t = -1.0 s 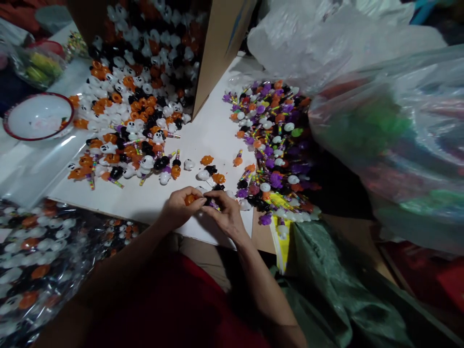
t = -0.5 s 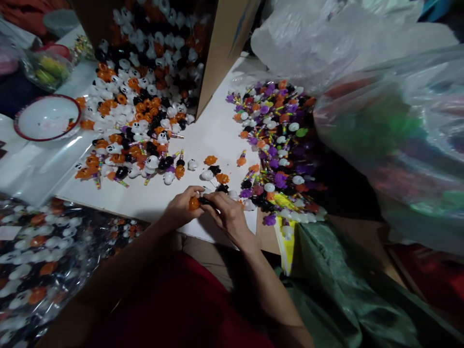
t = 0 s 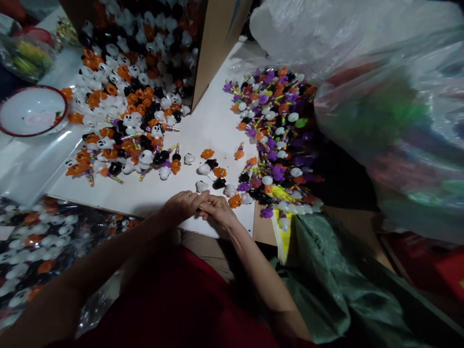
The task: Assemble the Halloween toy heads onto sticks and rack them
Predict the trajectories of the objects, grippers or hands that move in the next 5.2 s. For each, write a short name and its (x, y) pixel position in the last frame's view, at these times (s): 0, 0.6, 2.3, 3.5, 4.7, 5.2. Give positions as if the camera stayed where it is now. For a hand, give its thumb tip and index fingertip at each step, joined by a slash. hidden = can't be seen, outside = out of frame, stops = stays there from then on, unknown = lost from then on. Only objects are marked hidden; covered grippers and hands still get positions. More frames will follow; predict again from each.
white ghost head: (189, 159) (189, 159) (186, 183) (188, 199) (207, 176) (202, 181)
stick with orange ornament: (239, 153) (239, 153) (196, 186) (192, 203) (240, 157) (221, 180)
left hand: (195, 203)/(206, 191) (183, 204)/(201, 195) (182, 166)/(187, 177) (182, 184)/(185, 192) (208, 162)/(208, 168) (213, 177)/(215, 178)
right hand: (195, 203)/(195, 206) (187, 207)/(187, 212) (201, 190)/(200, 186) (195, 197)/(191, 211) (242, 152)/(237, 153) (222, 184)/(222, 181)

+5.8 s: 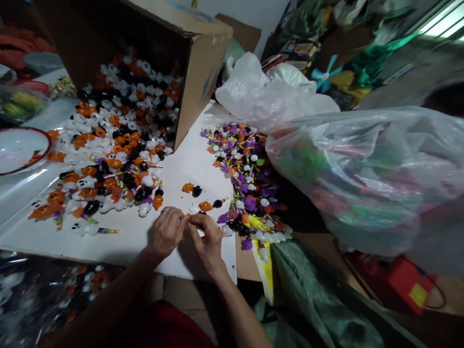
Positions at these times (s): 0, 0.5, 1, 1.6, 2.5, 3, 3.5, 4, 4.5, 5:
white ghost head: (181, 216) (180, 217) (180, 222) (179, 223) (177, 225) hidden hidden hidden hidden hidden
stick with orange ornament: (197, 215) (197, 215) (188, 224) (184, 228) (184, 229) hidden hidden hidden hidden hidden
orange pumpkin head: (188, 188) (188, 188) (188, 188) (188, 188) (188, 188) (188, 188) (185, 191) (186, 207) (178, 217) (181, 211)
stick with black ornament: (196, 191) (196, 191) (196, 191) (196, 191) (196, 191) (196, 191) (211, 199) (201, 214) (197, 225) (196, 219)
left hand: (185, 214)/(185, 219) (179, 212)/(183, 219) (181, 208)/(181, 214) (173, 215)/(181, 216) (173, 212)/(179, 219) (147, 185)/(147, 185) (191, 185)/(188, 183) (187, 198)/(183, 200) (178, 214)/(175, 206) (189, 212)/(184, 205)
right hand: (191, 223)/(189, 222) (203, 221)/(201, 215) (193, 229)/(186, 222) (187, 234)/(182, 229) (188, 232)/(183, 228) (206, 207)/(204, 202) (209, 207)/(206, 205) (200, 218)/(196, 214) (191, 221)/(188, 231) (191, 223)/(192, 230)

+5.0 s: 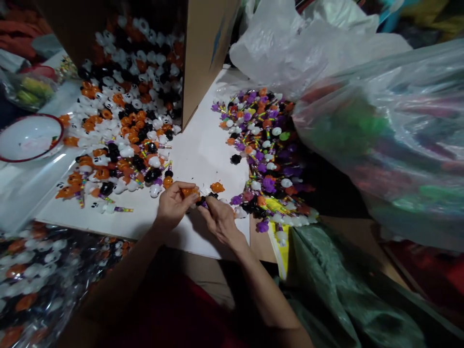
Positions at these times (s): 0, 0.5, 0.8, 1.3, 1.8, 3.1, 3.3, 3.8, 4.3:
orange pumpkin head: (188, 192) (161, 183) hidden hidden hidden hidden hidden hidden hidden
stick with black ornament: (202, 201) (176, 191) hidden hidden hidden hidden hidden hidden hidden
white ghost head: (195, 201) (195, 201) (195, 201) (184, 200) (219, 207) hidden hidden hidden hidden
stick with purple ornament: hidden hidden hidden hidden hidden (196, 226) (160, 151) hidden hidden
black toy head: (236, 159) (236, 159) (235, 159) (211, 169) (211, 169) (211, 169) (211, 169) (198, 170) (195, 187)
stick with orange ornament: hidden hidden hidden hidden hidden hidden hidden (238, 172) (205, 192)
left hand: (196, 193)/(192, 187) (162, 178)/(161, 174) (185, 194)/(185, 183) (190, 202)/(186, 196) (231, 210)/(225, 207) (188, 228)/(197, 223) (172, 164)/(175, 156) (202, 163)/(202, 160) (192, 179)/(190, 178)
right hand: (200, 205)/(202, 211) (188, 196)/(189, 204) (241, 162)/(237, 155) (231, 182)/(224, 178) (256, 156)/(254, 157) (198, 215)/(194, 226) (243, 187)/(237, 185) (238, 182)/(234, 181) (213, 197)/(206, 192)

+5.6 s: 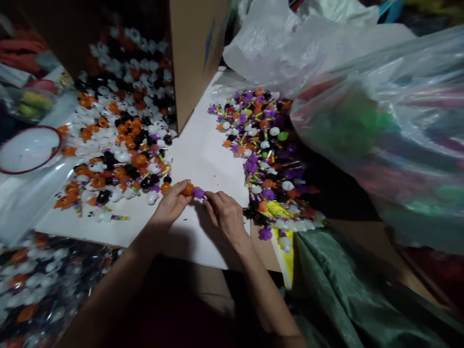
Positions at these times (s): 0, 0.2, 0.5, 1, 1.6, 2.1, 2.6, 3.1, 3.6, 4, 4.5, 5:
orange pumpkin head: (188, 189) (182, 192) (184, 201) (176, 200) (178, 213) hidden hidden hidden hidden hidden hidden hidden
stick with purple ornament: (199, 193) (194, 194) (195, 209) (189, 208) (187, 220) hidden hidden hidden hidden hidden hidden hidden
black toy head: (208, 203) (208, 203) (208, 203) (208, 203) (208, 203) (203, 205) (195, 209) (196, 208) hidden hidden hidden hidden
white ghost head: (220, 210) (220, 210) (220, 210) (220, 210) (220, 210) (220, 210) (220, 210) (220, 210) (220, 210) (220, 210) (187, 202) hidden
stick with white ornament: hidden hidden hidden hidden hidden hidden hidden hidden hidden hidden (200, 206) (189, 202)
left hand: (186, 180)/(186, 181) (183, 180)/(183, 182) (188, 200)/(190, 194) (181, 200)/(180, 195) (181, 215)/(183, 212) (214, 204)/(215, 202) (201, 219)/(203, 201) (195, 210)/(200, 198) (185, 240)/(202, 234) (211, 209)/(215, 202) (194, 195)/(191, 197) (181, 190)/(191, 195)
right hand: (206, 202)/(205, 197) (204, 200)/(200, 192) (194, 209)/(195, 215) (192, 211)/(191, 217) (189, 212)/(185, 228) (250, 171)/(255, 168) (221, 211)/(210, 205) (222, 210)/(214, 206) (196, 228)/(199, 242) (260, 190)/(260, 189) (204, 214)/(202, 205) (197, 209)/(188, 199)

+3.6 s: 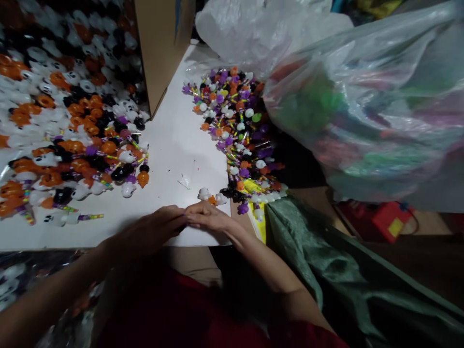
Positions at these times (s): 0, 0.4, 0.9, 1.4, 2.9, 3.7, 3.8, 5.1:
white ghost head: (204, 193) (204, 193) (171, 189) hidden hidden hidden hidden hidden
stick with white ornament: hidden hidden (185, 191) (173, 189) hidden hidden hidden hidden
stick with orange ornament: hidden hidden (187, 214) (187, 214) hidden (245, 182) (228, 184) (219, 164)
left hand: (174, 227)/(191, 218) (196, 193)/(199, 186) (178, 181)/(175, 184) (163, 177)/(174, 181) (197, 122)/(198, 114) (152, 115)/(150, 117) (139, 103)/(132, 96) (203, 153)/(207, 146)
right hand: (184, 213)/(188, 226) (240, 170)/(240, 169) (191, 198)/(187, 190) (183, 195)/(172, 186) unknown

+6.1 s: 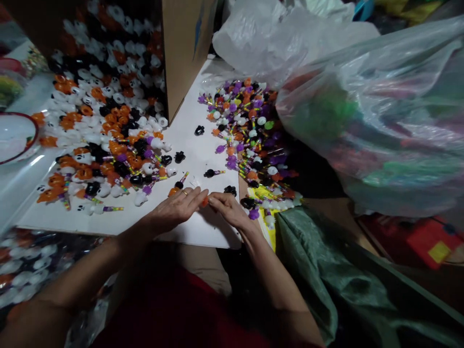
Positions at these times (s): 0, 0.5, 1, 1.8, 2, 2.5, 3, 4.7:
stick with orange ornament: (204, 200) (202, 196) (207, 247) (199, 202) (199, 202) hidden hidden hidden
stick with black ornament: (210, 173) (210, 173) (210, 173) (210, 173) (210, 173) (210, 173) (215, 163) (199, 195)
black toy head: (179, 157) (179, 157) (179, 157) (179, 157) (179, 157) (179, 157) hidden (189, 192)
left hand: (197, 208)/(207, 192) (194, 197)/(195, 195) unknown
right hand: (205, 197)/(205, 210) (208, 200)/(204, 196) (215, 222)/(203, 221) (206, 205)/(201, 199) (203, 205)/(200, 201) (201, 189)/(197, 191) (219, 170)/(217, 169) (201, 188)/(198, 204)

